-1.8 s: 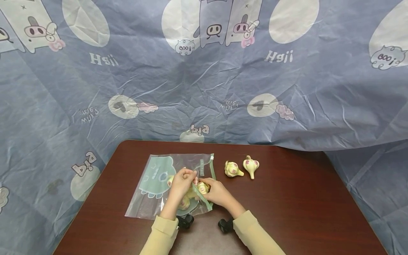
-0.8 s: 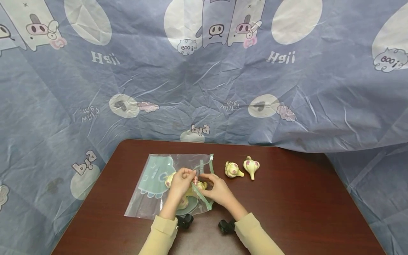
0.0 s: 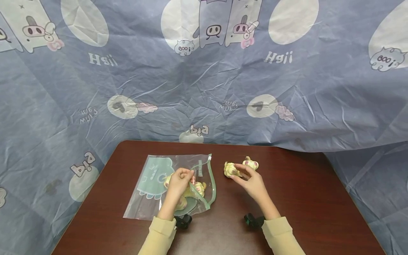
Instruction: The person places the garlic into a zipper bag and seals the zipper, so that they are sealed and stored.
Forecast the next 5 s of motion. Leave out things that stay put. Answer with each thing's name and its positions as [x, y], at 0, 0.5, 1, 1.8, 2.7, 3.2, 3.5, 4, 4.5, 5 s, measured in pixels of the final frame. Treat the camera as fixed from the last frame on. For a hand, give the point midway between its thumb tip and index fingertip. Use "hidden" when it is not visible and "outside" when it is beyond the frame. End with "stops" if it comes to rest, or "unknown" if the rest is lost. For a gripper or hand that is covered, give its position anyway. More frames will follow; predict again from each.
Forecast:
garlic bulb: [251, 164] [251, 164] [251, 166] [250, 165] [253, 166] [240, 167] [223, 176] [212, 184] [208, 185] [204, 186]
right hand: [238, 171] [259, 164] [261, 164] [255, 165] [258, 166] [244, 168] [227, 177] [216, 186] [212, 186] [208, 187]

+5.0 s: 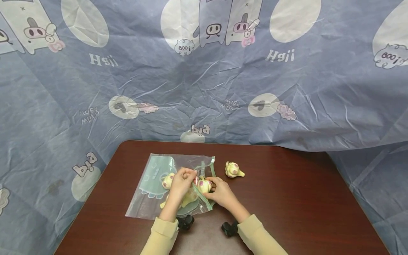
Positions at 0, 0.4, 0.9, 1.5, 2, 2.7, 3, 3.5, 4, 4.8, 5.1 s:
right hand: [209, 187] [205, 187] [202, 188] [208, 184] [218, 179] [234, 172] [240, 168] [240, 168] [237, 168] [235, 170] [234, 172]

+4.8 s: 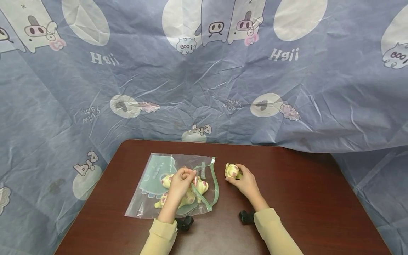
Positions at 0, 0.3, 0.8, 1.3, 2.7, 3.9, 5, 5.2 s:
garlic bulb: [233, 171] [231, 173] [227, 176] [219, 184] [205, 195] [197, 192] [194, 200] [194, 200]
right hand: [237, 171] [235, 173] [231, 175] [223, 184] [211, 194] [200, 192] [208, 189] [212, 188]

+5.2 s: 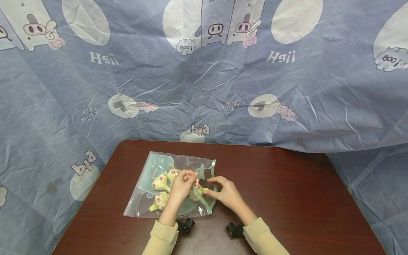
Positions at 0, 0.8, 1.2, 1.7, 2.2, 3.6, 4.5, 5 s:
clear zipper bag with green seal: [172, 185] [172, 185] [172, 184] [173, 185] [177, 186] [188, 190] [189, 194] [189, 197]
left hand: [201, 175] [200, 174] [198, 173] [197, 172] [201, 174] [226, 189] [227, 181] [239, 167]
right hand: [211, 187] [221, 184] [218, 185] [219, 189] [221, 185] [228, 184] [232, 193] [233, 200]

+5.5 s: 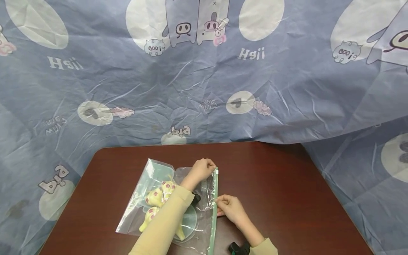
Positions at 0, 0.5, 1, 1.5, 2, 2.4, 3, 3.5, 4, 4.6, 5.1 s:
clear zipper bag with green seal: [171, 205] [171, 205] [171, 205] [171, 205] [172, 205] [171, 205] [172, 204] [172, 203] [172, 202] [176, 201] [182, 197]
left hand: [220, 168] [219, 167] [218, 166] [218, 167] [218, 164] [218, 164] [219, 163] [218, 162] [218, 163] [220, 159] [217, 159]
right hand: [220, 201] [224, 182] [220, 170] [219, 172] [219, 182] [219, 195] [219, 222] [217, 247] [217, 233] [219, 203] [226, 198]

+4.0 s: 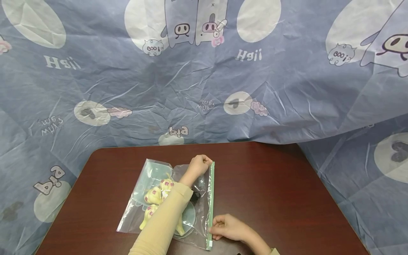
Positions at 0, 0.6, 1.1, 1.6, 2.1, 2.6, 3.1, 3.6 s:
clear zipper bag with green seal: [170, 203] [174, 201] [180, 197] [189, 192] [194, 190] [196, 189] [200, 187] [201, 187]
left hand: [216, 163] [218, 159] [216, 159] [187, 168] [161, 179] [159, 189] [163, 185] [164, 185]
right hand: [215, 232] [217, 203] [224, 197] [233, 190] [236, 188] [239, 186] [243, 185] [244, 184]

